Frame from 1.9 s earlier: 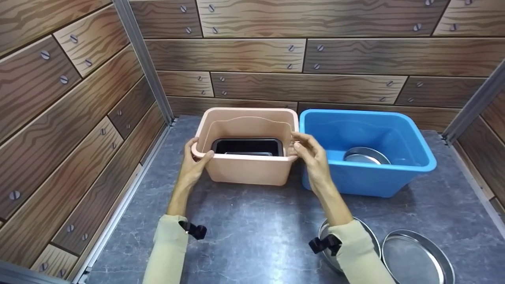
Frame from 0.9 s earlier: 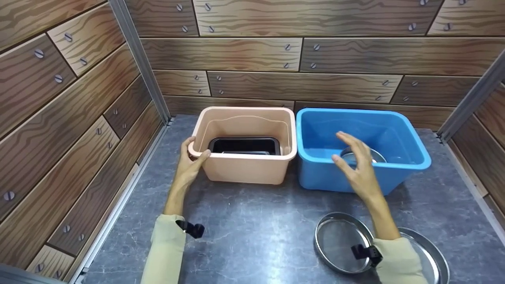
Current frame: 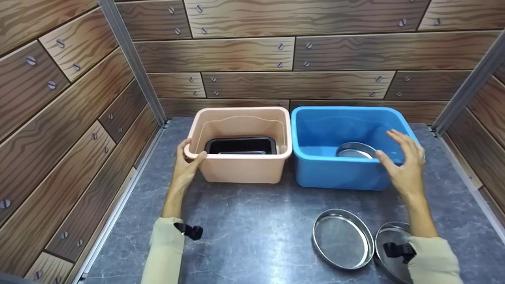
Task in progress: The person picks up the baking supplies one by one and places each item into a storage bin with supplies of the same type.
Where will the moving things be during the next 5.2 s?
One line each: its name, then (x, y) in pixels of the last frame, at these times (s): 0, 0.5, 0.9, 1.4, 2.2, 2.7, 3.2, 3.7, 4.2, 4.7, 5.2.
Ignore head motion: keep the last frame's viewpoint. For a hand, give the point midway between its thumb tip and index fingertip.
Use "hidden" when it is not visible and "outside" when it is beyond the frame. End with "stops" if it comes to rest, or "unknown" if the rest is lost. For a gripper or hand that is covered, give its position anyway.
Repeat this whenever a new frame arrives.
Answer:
left hand: (207, 151) (207, 151) (207, 150) (207, 151) (208, 165) (214, 177) (232, 179) (247, 179) (270, 192) (293, 213) (307, 221)
right hand: (384, 147) (400, 148) (403, 149) (406, 151) stops

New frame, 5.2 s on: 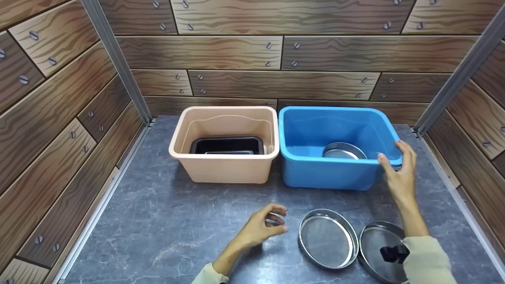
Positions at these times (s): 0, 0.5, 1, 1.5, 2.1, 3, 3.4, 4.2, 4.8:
round steel sieve: (328, 239) (328, 239) (328, 239) (329, 239) (328, 238) (323, 232) (321, 229) (320, 230) (320, 221)
left hand: (294, 221) (305, 230) (314, 238) (316, 243) (311, 247) (310, 239) (309, 237) (307, 235) (305, 229)

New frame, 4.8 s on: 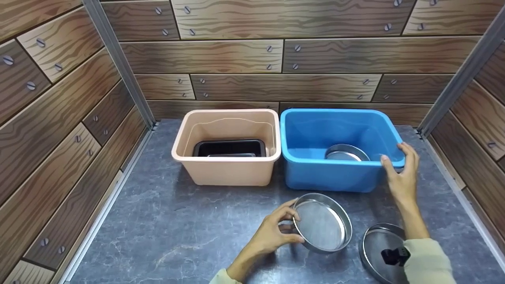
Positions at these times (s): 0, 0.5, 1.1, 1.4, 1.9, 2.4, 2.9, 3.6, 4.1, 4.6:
round steel sieve: (322, 223) (325, 220) (327, 209) (327, 202) (324, 186) (316, 163) (315, 153) (313, 144) (314, 140) (313, 139)
left hand: (307, 231) (309, 229) (309, 220) (309, 214) (307, 201) (303, 183) (304, 174) (303, 162) (308, 154) (308, 151)

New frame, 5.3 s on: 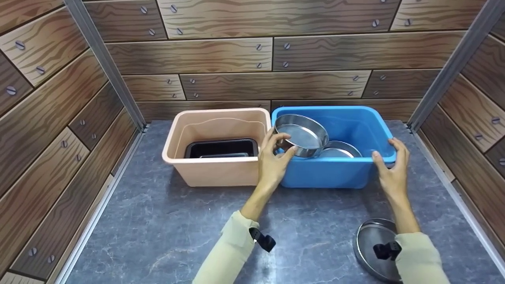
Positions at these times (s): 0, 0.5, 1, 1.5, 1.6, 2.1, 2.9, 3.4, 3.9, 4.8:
round steel sieve: (301, 136) (301, 136) (300, 136) (290, 146) stops
left hand: (300, 147) (297, 146) (299, 144) (298, 144) (298, 145) (304, 157) (324, 188) (332, 201) (343, 215) (367, 244)

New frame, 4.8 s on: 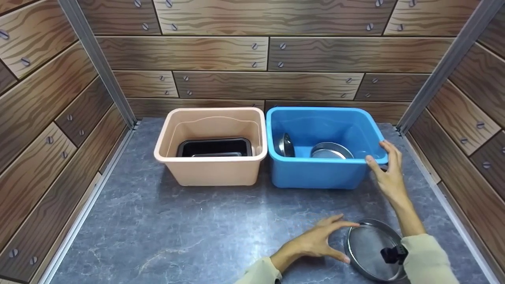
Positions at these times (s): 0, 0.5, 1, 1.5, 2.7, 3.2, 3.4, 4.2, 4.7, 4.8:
round steel sieve: (377, 250) (377, 250) (376, 250) (374, 248) (363, 238) (353, 227) (350, 224) (345, 209) (354, 201) (355, 197)
left hand: (358, 244) (360, 248) (360, 256) (357, 253) (350, 241) (341, 232) (339, 230) (331, 217) (335, 210) (335, 207)

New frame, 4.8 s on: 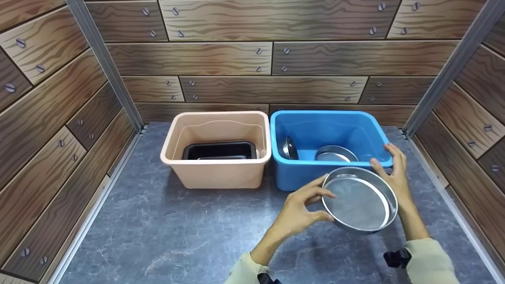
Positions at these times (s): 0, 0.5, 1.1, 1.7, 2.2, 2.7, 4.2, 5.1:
round steel sieve: (359, 200) (349, 174) (333, 155) (318, 148) (316, 147) (313, 145) (311, 159) (311, 159)
left hand: (339, 209) (332, 190) (322, 170) (312, 163) (311, 161) (310, 158) (308, 157) (285, 173)

